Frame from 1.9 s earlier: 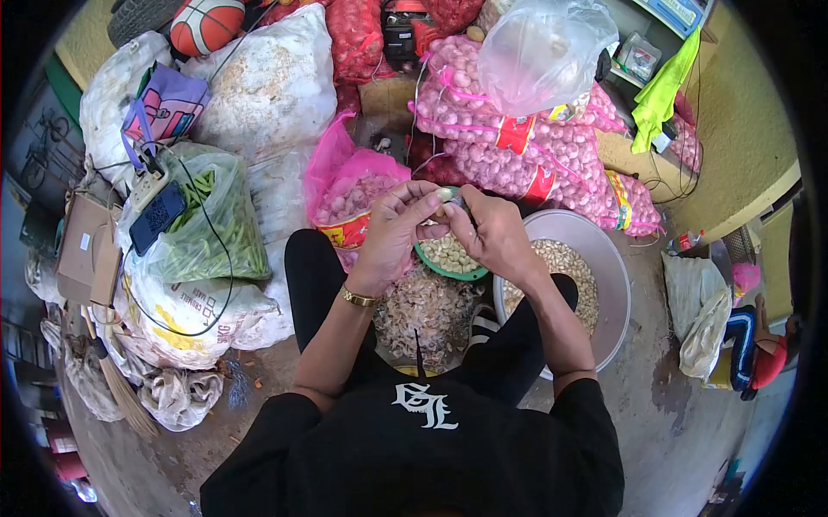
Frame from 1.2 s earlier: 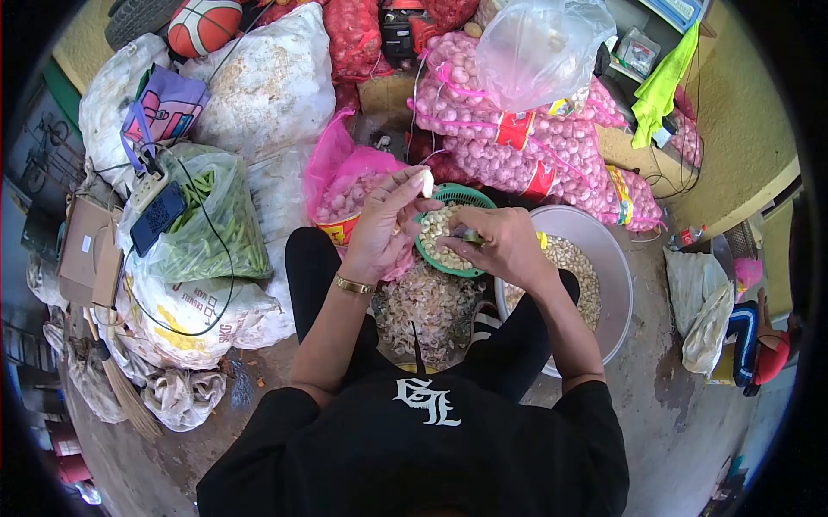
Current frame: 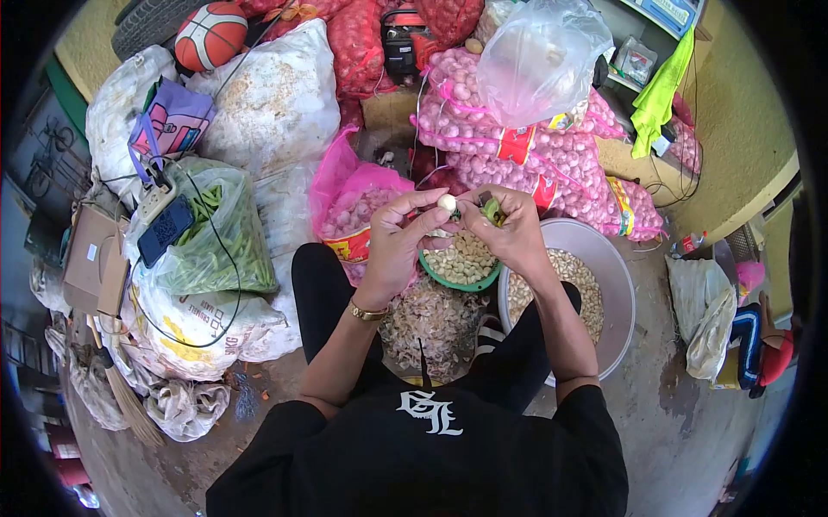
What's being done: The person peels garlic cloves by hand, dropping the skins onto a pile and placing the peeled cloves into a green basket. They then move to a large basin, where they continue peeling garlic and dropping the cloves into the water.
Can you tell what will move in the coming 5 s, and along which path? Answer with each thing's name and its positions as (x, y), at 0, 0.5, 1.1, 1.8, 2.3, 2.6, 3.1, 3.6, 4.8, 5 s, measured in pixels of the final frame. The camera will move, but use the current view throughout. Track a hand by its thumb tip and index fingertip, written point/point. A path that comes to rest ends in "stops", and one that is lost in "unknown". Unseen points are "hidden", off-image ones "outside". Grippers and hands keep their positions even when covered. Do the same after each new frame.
small knife with yellow-green handle: (492, 209) (493, 208) (496, 210) (498, 211) (501, 225) (502, 210) (493, 212) (490, 238) (500, 230) (501, 229)
left hand: (441, 211)/(445, 192) (447, 213)/(449, 189) (450, 212)/(457, 194) (434, 203)/(446, 192) (426, 198)/(436, 186) (437, 204)/(447, 194) (446, 215)/(451, 192) (431, 214)/(436, 198) (445, 222)/(440, 197) (448, 221)/(442, 198)
right hand: (463, 210)/(459, 208) (464, 206)/(462, 208) (469, 203)/(464, 195) (472, 202)/(471, 201) (463, 222)/(463, 213) (461, 205)/(462, 198) (466, 202)/(466, 197) (454, 235)/(465, 230) (460, 218)/(462, 209) (463, 213)/(464, 205)

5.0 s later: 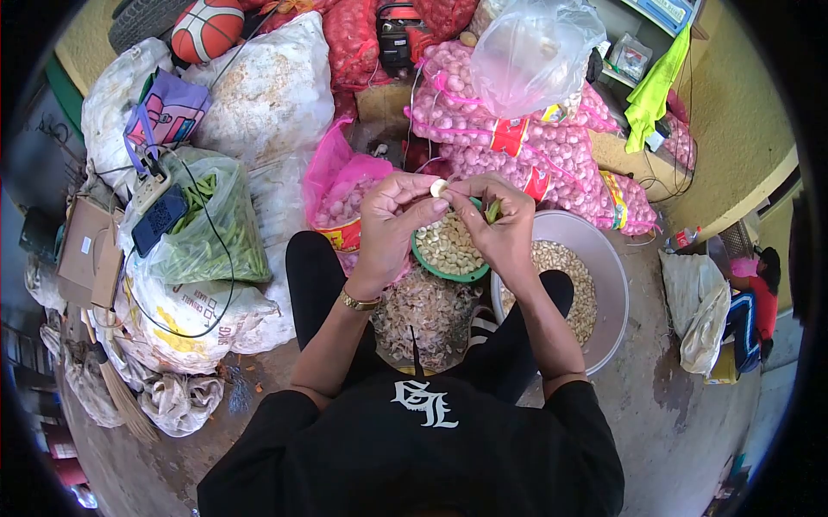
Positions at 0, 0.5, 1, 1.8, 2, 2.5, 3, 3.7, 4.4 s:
small knife with yellow-green handle: (493, 211) (483, 205) (473, 246) (486, 204) (478, 206) (501, 212) (485, 209) (451, 216) (467, 208)
garlic clove: (439, 189) (439, 192) (423, 183) (434, 190) (435, 185) (419, 179) (442, 197) hidden hidden
left hand: (441, 203)/(435, 181) (444, 202)/(441, 178) (417, 189)/(420, 163) (428, 196)/(428, 172) (434, 194)/(438, 170) (408, 179)/(428, 175) (422, 197)/(434, 199) (389, 163)/(423, 167) (404, 193)/(415, 186)
right hand: (455, 195)/(456, 187) (448, 197)/(453, 194) (450, 256)/(452, 243) (449, 203)/(454, 202) (447, 202)/(454, 202) (464, 208)/(470, 210) (449, 205)/(452, 188) (423, 219)/(421, 201) (447, 202)/(444, 200)

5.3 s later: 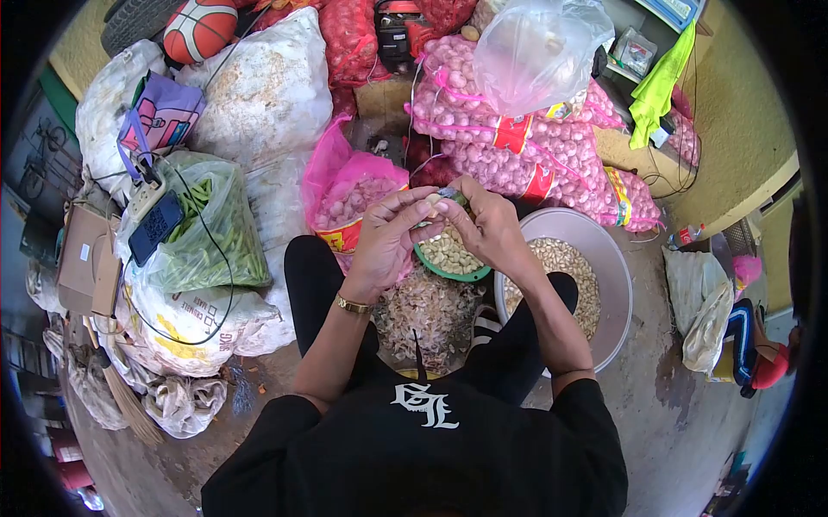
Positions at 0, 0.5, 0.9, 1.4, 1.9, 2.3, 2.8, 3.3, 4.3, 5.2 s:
small knife with yellow-green handle: (457, 196) (453, 203) (454, 199) (445, 218) (453, 244) (472, 235) (473, 220) (476, 219) (478, 213) (484, 227)
garlic clove: (435, 204) (431, 209) (434, 210) (422, 203) (413, 195) (410, 194) (418, 195) (422, 198) (429, 197) (408, 189)
left hand: (419, 202)/(431, 189) (420, 206)/(432, 194) (420, 204)/(426, 193) (410, 200)/(416, 196) (398, 199)/(404, 182) (399, 200)/(406, 181) (407, 201)/(412, 175) (414, 203)/(415, 179) (421, 204)/(423, 180) (395, 192)/(403, 177)
right hand: (440, 205)/(449, 194) (439, 212)/(434, 205) (444, 207)/(451, 200) (442, 230)/(451, 216) (440, 257)/(443, 235) (442, 247)/(449, 225) (439, 216)/(435, 199) (443, 217)/(439, 205) (445, 214)/(447, 204) (460, 228)/(458, 223)

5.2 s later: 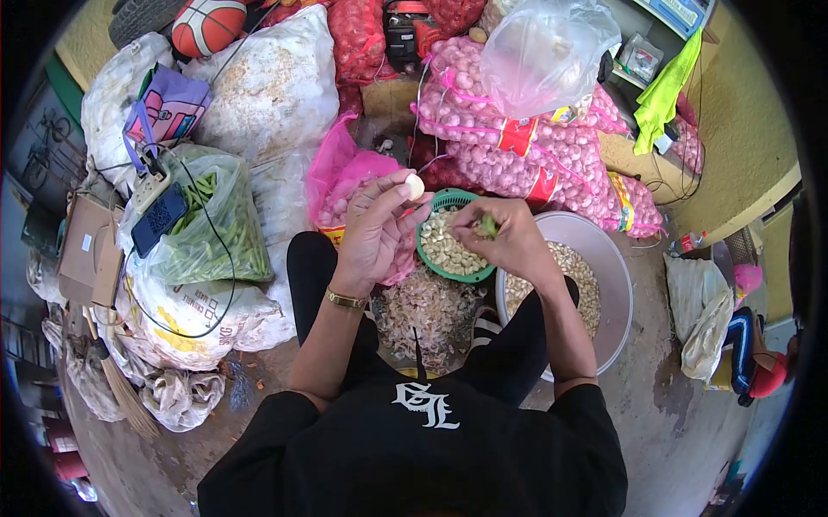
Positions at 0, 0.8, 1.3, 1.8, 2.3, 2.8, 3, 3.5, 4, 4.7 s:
small knife with yellow-green handle: (488, 226) (483, 207) (486, 212) (482, 204) (488, 204) (482, 235) (496, 216) (491, 206) (488, 202) (485, 232)
garlic clove: (414, 186) (441, 197) (424, 187) (439, 194) (432, 196) (421, 187) (432, 195) (440, 203) (441, 205) (429, 199)
left hand: (401, 189)/(409, 174) (433, 206)/(439, 187) (410, 189)/(416, 176) (429, 202)/(434, 185) (423, 196)/(425, 182) (408, 188)/(413, 177) (419, 197)/(425, 181) (430, 209)/(438, 192) (427, 203)/(433, 187) (412, 195)/(428, 185)
right hand: (464, 227)/(463, 222) (453, 206)/(452, 193) (453, 212)/(451, 204) (452, 202)/(456, 191) (458, 208)/(464, 201) (452, 246)/(456, 236) (458, 208)/(458, 198) (457, 207)/(457, 201) (454, 207)/(459, 208) (455, 238)/(458, 233)

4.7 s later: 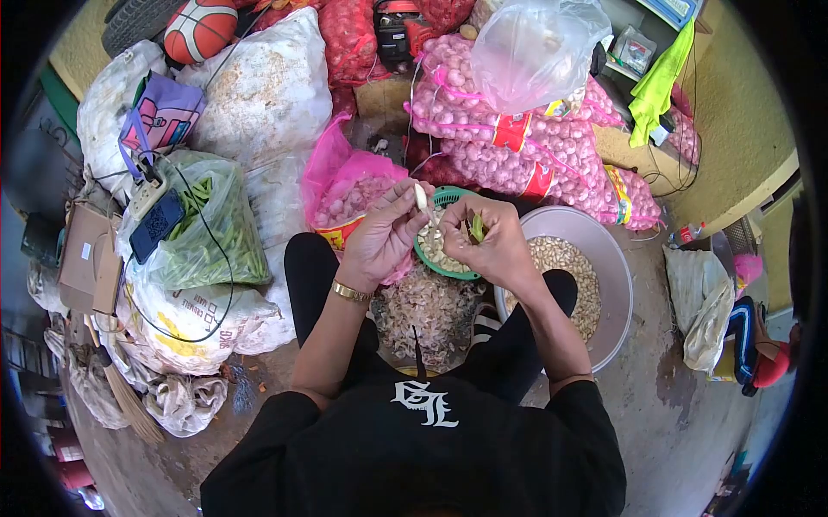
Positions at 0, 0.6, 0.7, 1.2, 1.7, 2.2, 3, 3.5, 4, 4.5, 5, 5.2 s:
small knife with yellow-green handle: (477, 227) (482, 232) (481, 241) (483, 241) (486, 232) (487, 222) (498, 204) (498, 221) (492, 223) (489, 222) (482, 212) (503, 201)
garlic clove: (420, 196) (421, 204) (415, 197) (420, 201) (418, 200) (427, 202) (440, 207) (436, 195) (439, 197) (442, 196) (439, 199) (436, 202)
left hand: (403, 193)/(419, 183) (408, 200)/(417, 189) (400, 194)/(409, 185) (400, 193)/(410, 190) (401, 194)/(409, 187) (412, 198)/(414, 188) (431, 214)/(438, 186) (421, 198)/(433, 177) (427, 199)/(435, 180) (430, 199)/(437, 180) (433, 204)/(437, 184) (428, 208)/(437, 183)
right hand: (447, 235)/(450, 230) (452, 238)/(455, 238) (451, 247)/(456, 247) (451, 244)/(441, 235) (446, 231)/(447, 223) (450, 215)/(447, 210) (462, 206)/(463, 201) (462, 215)/(458, 202) (458, 224)/(460, 205) (459, 225)/(461, 206) (454, 219)/(460, 201) (471, 204)/(479, 193)

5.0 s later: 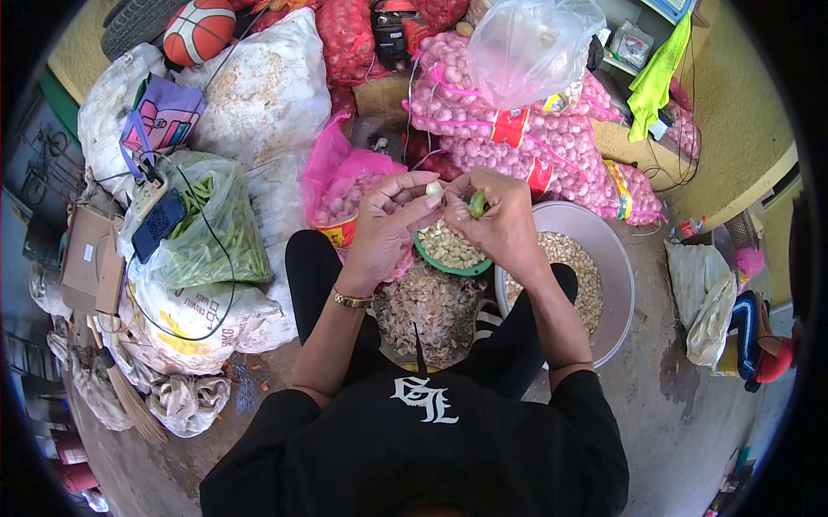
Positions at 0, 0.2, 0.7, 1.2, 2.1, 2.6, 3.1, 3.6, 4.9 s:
small knife with yellow-green handle: (477, 203) (498, 192) (522, 190) (486, 231) (488, 207) (474, 249) (479, 251) (493, 241) (659, 388)
garlic clove: (435, 191) (432, 194) (430, 196) (422, 184) (432, 191) (448, 182) (477, 172) hidden hidden
left hand: (429, 197)/(433, 177) (424, 200)/(433, 175) (419, 197)/(430, 172) (419, 200)/(419, 177) (432, 207)/(432, 178) (439, 178)/(442, 170) (461, 161)/(467, 160) (477, 183)/(482, 184) (640, 346)/(646, 334)
right hand: (450, 211)/(456, 193) (466, 195)/(474, 185) (491, 191)/(494, 185) (452, 244)/(454, 228) (450, 205)/(451, 199) (460, 257)/(454, 245) (470, 254)/(467, 244) (486, 247)/(480, 226) (643, 377)/(645, 370)

